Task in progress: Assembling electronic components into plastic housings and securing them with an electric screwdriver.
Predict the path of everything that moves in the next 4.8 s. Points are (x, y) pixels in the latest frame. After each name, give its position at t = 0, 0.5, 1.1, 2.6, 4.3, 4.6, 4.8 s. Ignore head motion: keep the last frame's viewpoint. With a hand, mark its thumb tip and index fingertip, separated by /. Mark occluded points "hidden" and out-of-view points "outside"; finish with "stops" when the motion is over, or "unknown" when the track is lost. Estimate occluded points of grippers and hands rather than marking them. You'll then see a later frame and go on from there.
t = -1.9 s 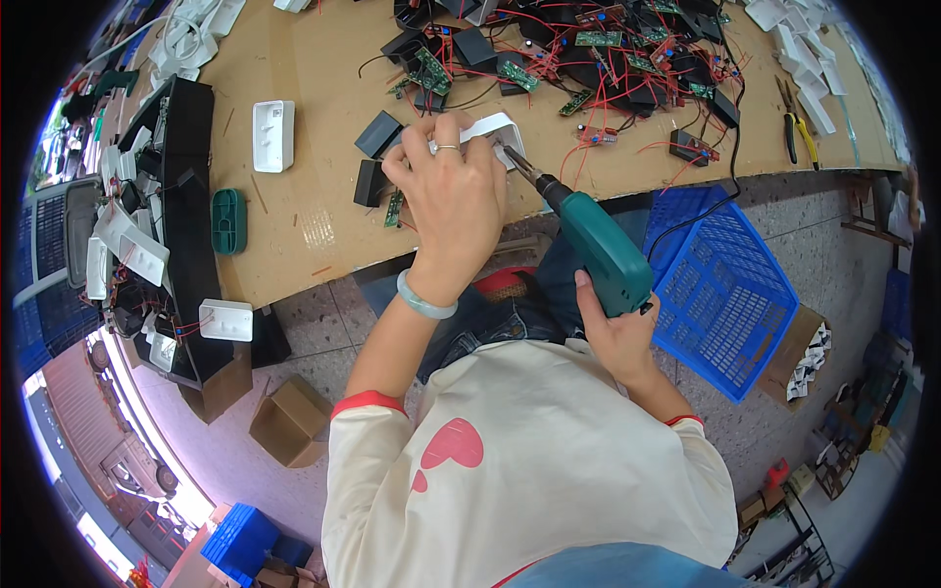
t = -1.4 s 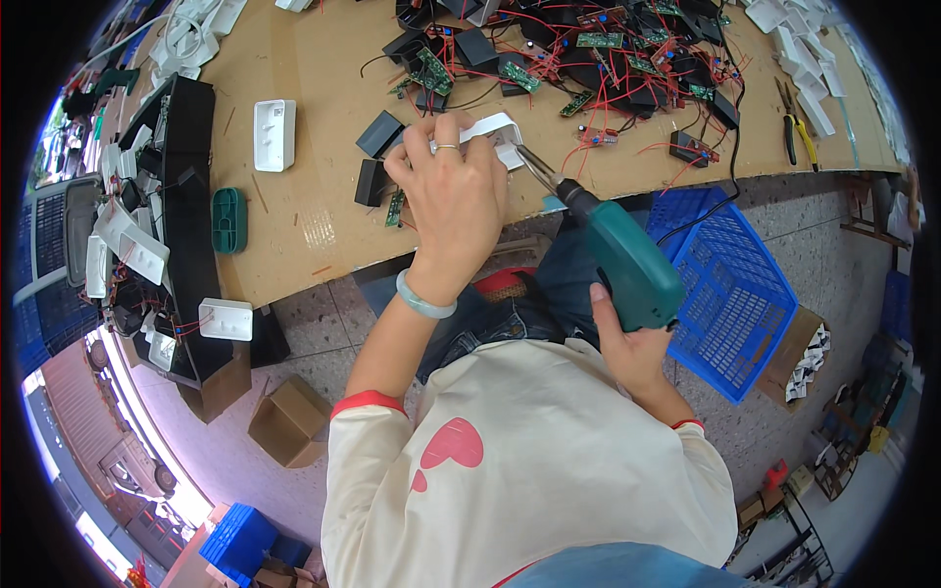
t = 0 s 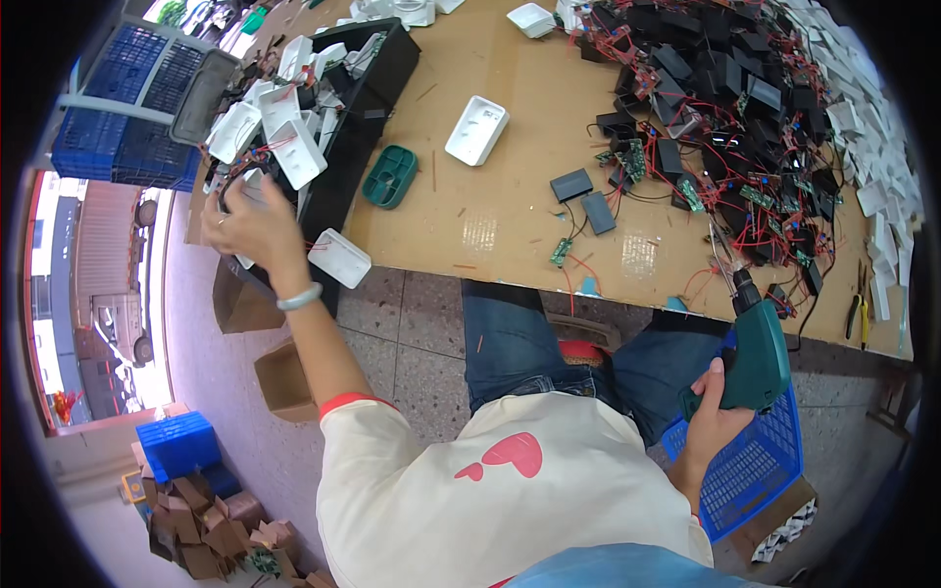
green soldering gun: (756, 353) (757, 360) (754, 358) (735, 352) (626, 297) stops
white plastic housing: (250, 191) (280, 208) stops
white plastic housing: (476, 131) (531, 146) (545, 164) (554, 185) hidden (535, 204) (535, 204)
black box with circuit board and wires: (570, 185) (570, 185) (570, 185) (455, 194) hidden (464, 206) (462, 206)
left hand: (270, 172)/(245, 175) (518, 162)/(518, 127) (542, 183)/(548, 137) (546, 182)/(542, 179) unknown
right hand: (718, 359)/(733, 340) (716, 366)/(727, 354) (709, 364)/(725, 348) (691, 365)/(705, 348) (601, 323)/(620, 306) stops

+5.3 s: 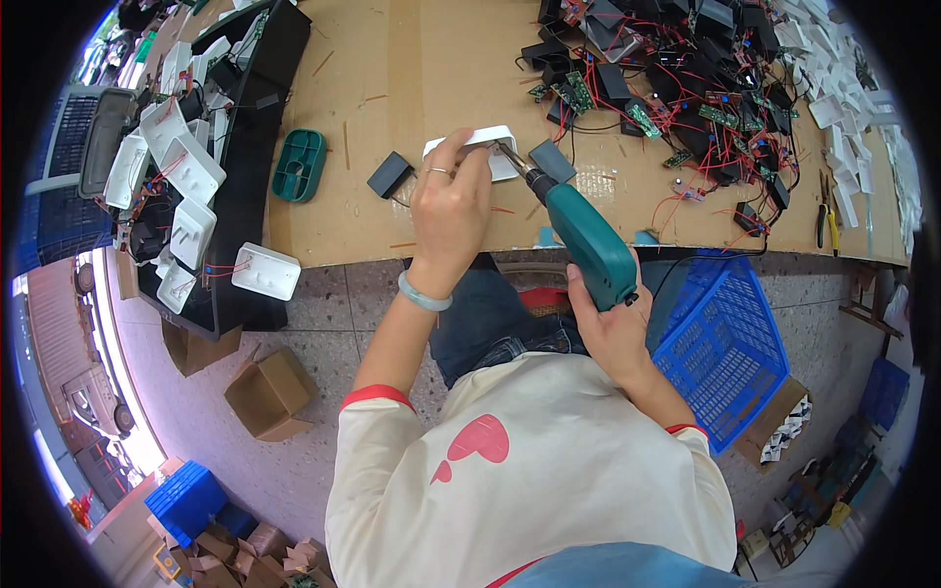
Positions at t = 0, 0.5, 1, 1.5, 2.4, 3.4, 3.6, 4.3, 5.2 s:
green soldering gun: (590, 243) (599, 251) (592, 242) (589, 242) (611, 260) (635, 267) (649, 274) (648, 284) (594, 252)
right hand: (571, 274)/(590, 251) (577, 281)/(595, 255) (571, 272)/(591, 249) (571, 273)/(588, 250) (581, 288)/(603, 261) (599, 295)/(613, 266) (606, 300)/(615, 285) (605, 310)/(612, 296) (570, 284)/(588, 257)

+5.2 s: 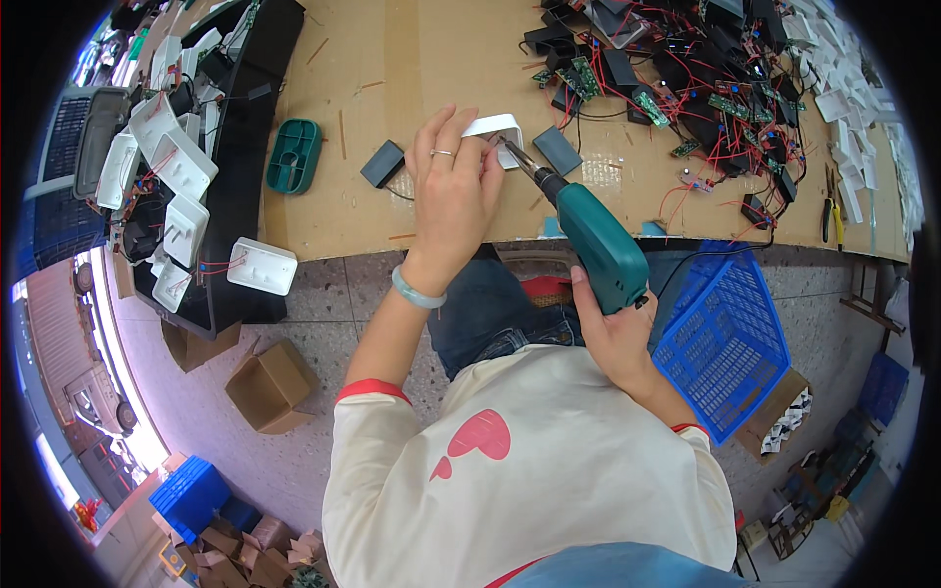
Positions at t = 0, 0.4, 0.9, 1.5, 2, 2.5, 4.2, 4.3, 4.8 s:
green soldering gun: (600, 243) (597, 243) (595, 245) (602, 251) (664, 273) (689, 264) (754, 257) (754, 257) (747, 255)
white plastic housing: (478, 144) (477, 144) (478, 143) (479, 143) (480, 140) (327, 103) (181, 229) stops
right hand: (576, 275)/(594, 248) (574, 278)/(593, 251) (572, 276)/(591, 251) (575, 281)/(597, 253) (616, 298)/(632, 271) (646, 287)/(656, 261) (713, 265)/(720, 251) (714, 266)/(721, 253) (707, 263)/(713, 254)

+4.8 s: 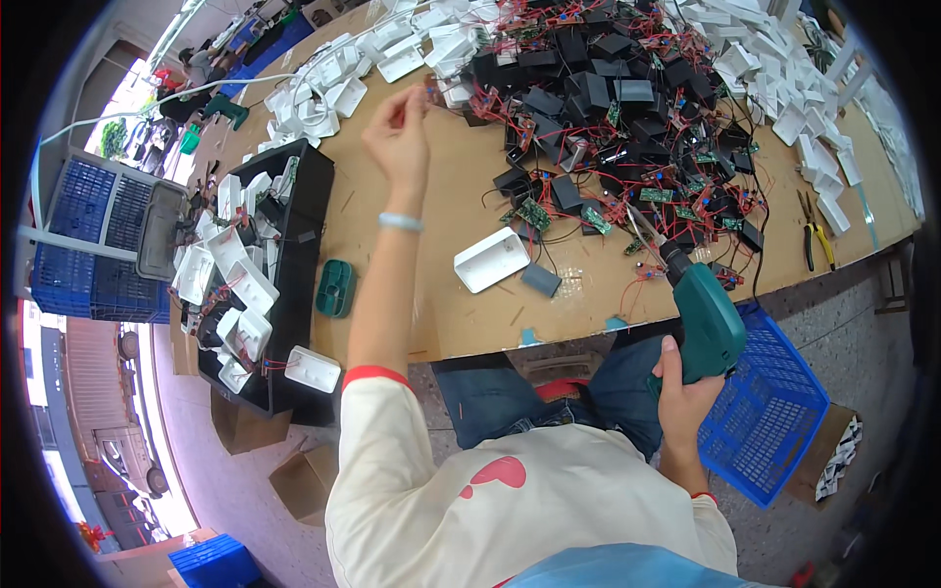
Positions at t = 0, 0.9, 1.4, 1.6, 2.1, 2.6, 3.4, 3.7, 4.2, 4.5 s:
green soldering gun: (707, 319) (684, 327) (639, 339) (624, 335) (598, 312) (595, 307) (598, 310) (596, 310) (597, 312) (604, 315)
black box with circuit board and wires: (470, 109) (412, 292) (431, 290) stops
left hand: (421, 91)/(421, 88) (400, 281)/(398, 264) (491, 275)/(487, 274) (499, 270)/(493, 269) (502, 260)/(495, 259) stops
right hand: (668, 338)/(676, 328) (645, 354)/(652, 342) (605, 367)/(616, 348) (595, 363)/(605, 343) (576, 342)/(587, 329) (576, 338)/(586, 324) (578, 339)/(589, 325) stops

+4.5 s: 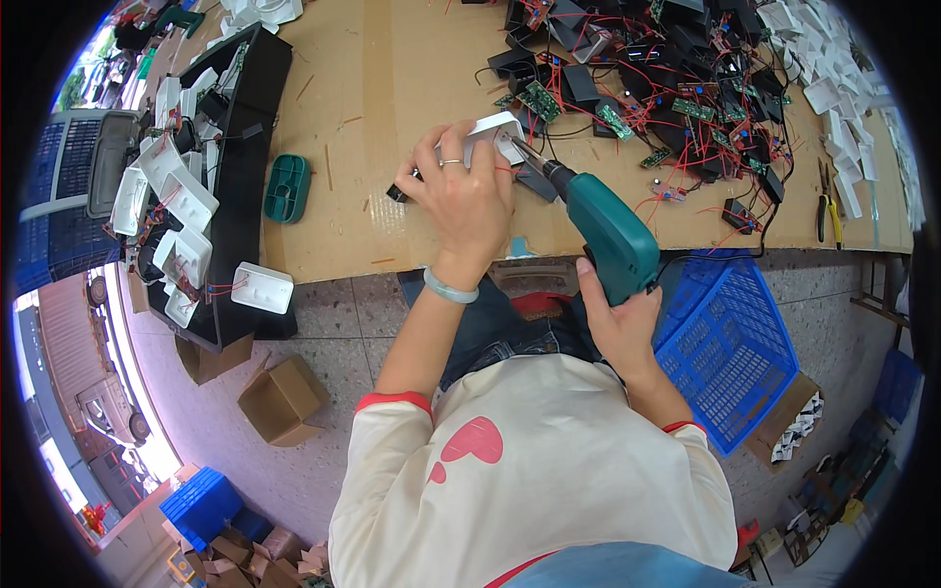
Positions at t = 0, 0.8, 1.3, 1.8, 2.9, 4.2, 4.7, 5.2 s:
green soldering gun: (612, 234) (681, 270) (687, 274) (708, 277) (611, 235) (602, 224) stops
black box with circuit board and wires: (397, 191) (397, 193) (407, 192) (419, 191) (410, 186) stops
left hand: (494, 155)/(489, 154) (493, 156)/(483, 150) (490, 187)/(487, 172) (531, 228)/(526, 205) (496, 153)/(486, 164) (499, 150)/(492, 151) stops
right hand: (583, 263)/(597, 248) (633, 294)/(644, 269) (636, 297)/(646, 276) (655, 297)/(666, 278) (583, 265)/(601, 247) (577, 255)/(588, 244) stops

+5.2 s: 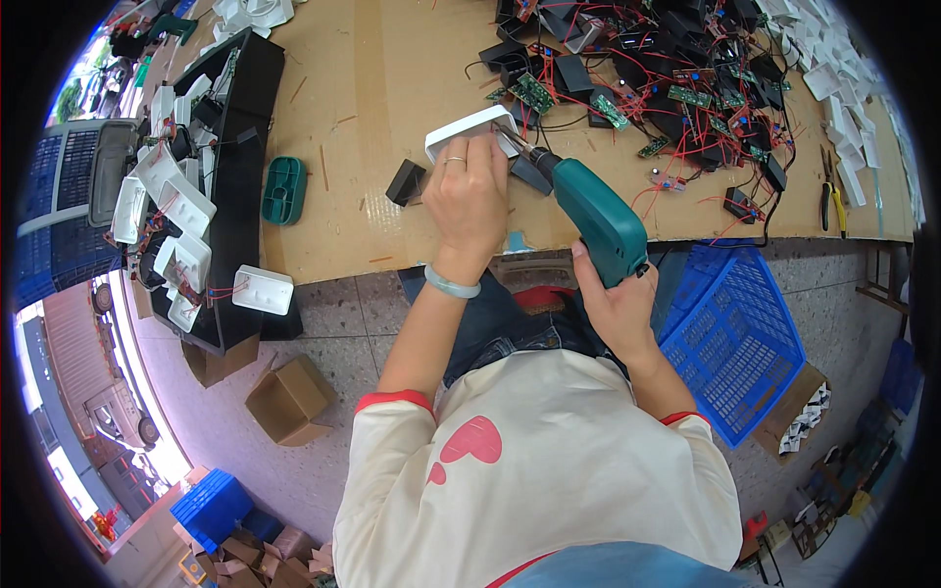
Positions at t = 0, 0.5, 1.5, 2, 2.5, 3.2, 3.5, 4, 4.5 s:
green soldering gun: (600, 218) (602, 219) (656, 251) (638, 248) (601, 220) (598, 217) (602, 217) (627, 227) (677, 242)
right hand: (578, 251)/(592, 235) (579, 252)/(594, 235) (610, 279)/(622, 254) (601, 278)/(612, 252) (581, 254)/(597, 236) (581, 255)/(593, 237) (584, 257)/(594, 239) (597, 260)/(606, 246) (629, 273)/(643, 251)

